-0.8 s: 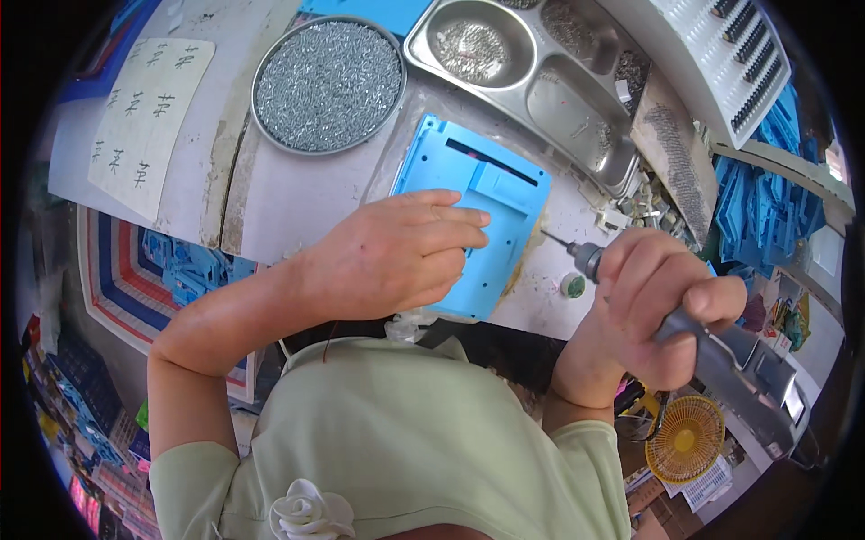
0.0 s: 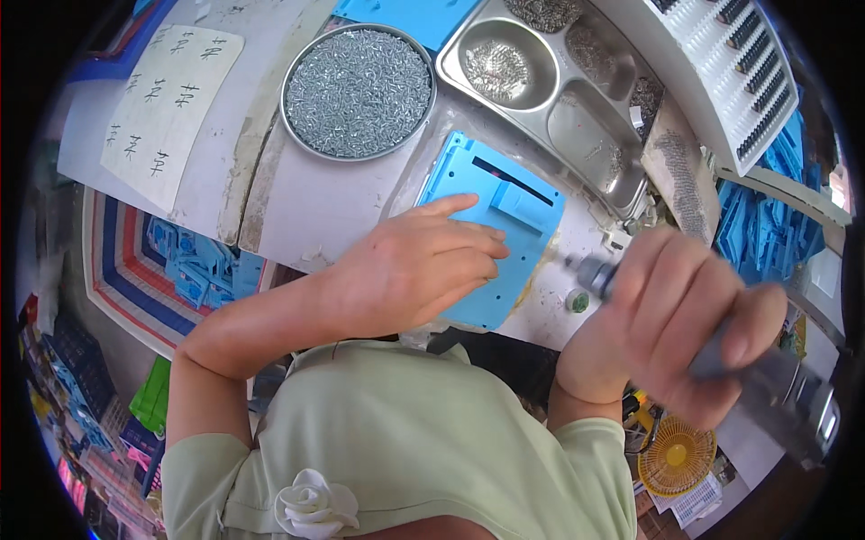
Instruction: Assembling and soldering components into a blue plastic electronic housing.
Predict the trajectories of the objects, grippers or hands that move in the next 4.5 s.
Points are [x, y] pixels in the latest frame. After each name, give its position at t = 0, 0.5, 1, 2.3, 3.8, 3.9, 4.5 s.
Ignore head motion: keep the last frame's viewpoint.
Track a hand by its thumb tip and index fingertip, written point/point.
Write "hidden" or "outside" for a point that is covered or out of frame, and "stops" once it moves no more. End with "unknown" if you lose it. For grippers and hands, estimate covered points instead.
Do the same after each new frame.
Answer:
gray electric screwdriver: [723, 359] [645, 388] [664, 178] [614, 378] [479, 494] [476, 494] [659, 473]
left hand: [471, 285]/[481, 278] [442, 270]/[450, 256] [440, 256]/[438, 255] [424, 243]/[420, 224] [378, 268]/[398, 244] [371, 257]/[392, 225] [468, 277]/[498, 263]
right hand: [699, 412]/[723, 348] [600, 464]/[628, 370] [556, 129]/[573, 98] [555, 412]/[551, 309] [419, 471]/[448, 401] [414, 464]/[445, 401] [637, 461]/[665, 429]

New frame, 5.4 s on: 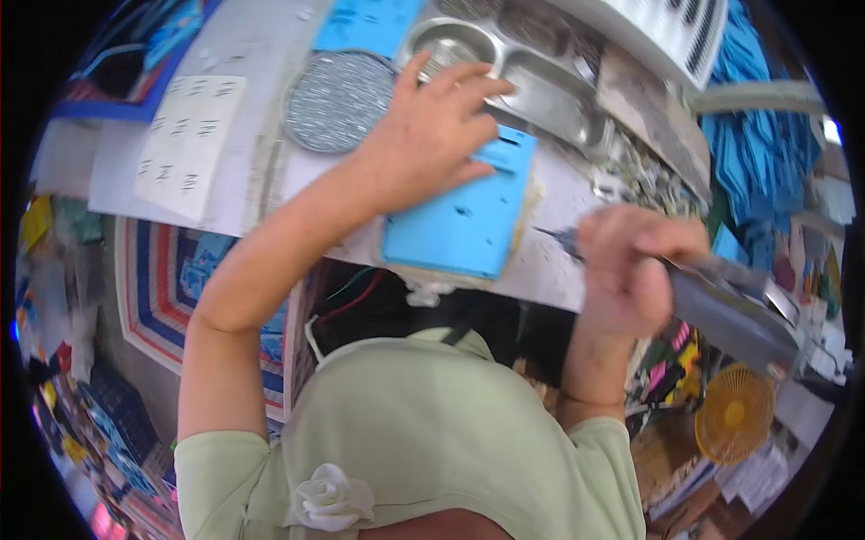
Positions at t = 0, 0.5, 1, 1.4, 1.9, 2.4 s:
gray electric screwdriver: [697, 300] [740, 208] [749, 192] [763, 210] [743, 85] [743, 85]
closed blue plastic housing: [459, 200] [226, 297] hidden hidden hidden hidden
open blue housing with brown circuit board: hidden hidden hidden hidden outside [461, 229]
left hand: [469, 153]/[489, 129] [206, 310]/[209, 317] outside unknown
right hand: [653, 273]/[645, 237] [696, 176]/[690, 150] [701, 176]/[693, 153] [709, 196]/[703, 180] [605, 184]/[591, 160] [527, 202]/[488, 145]

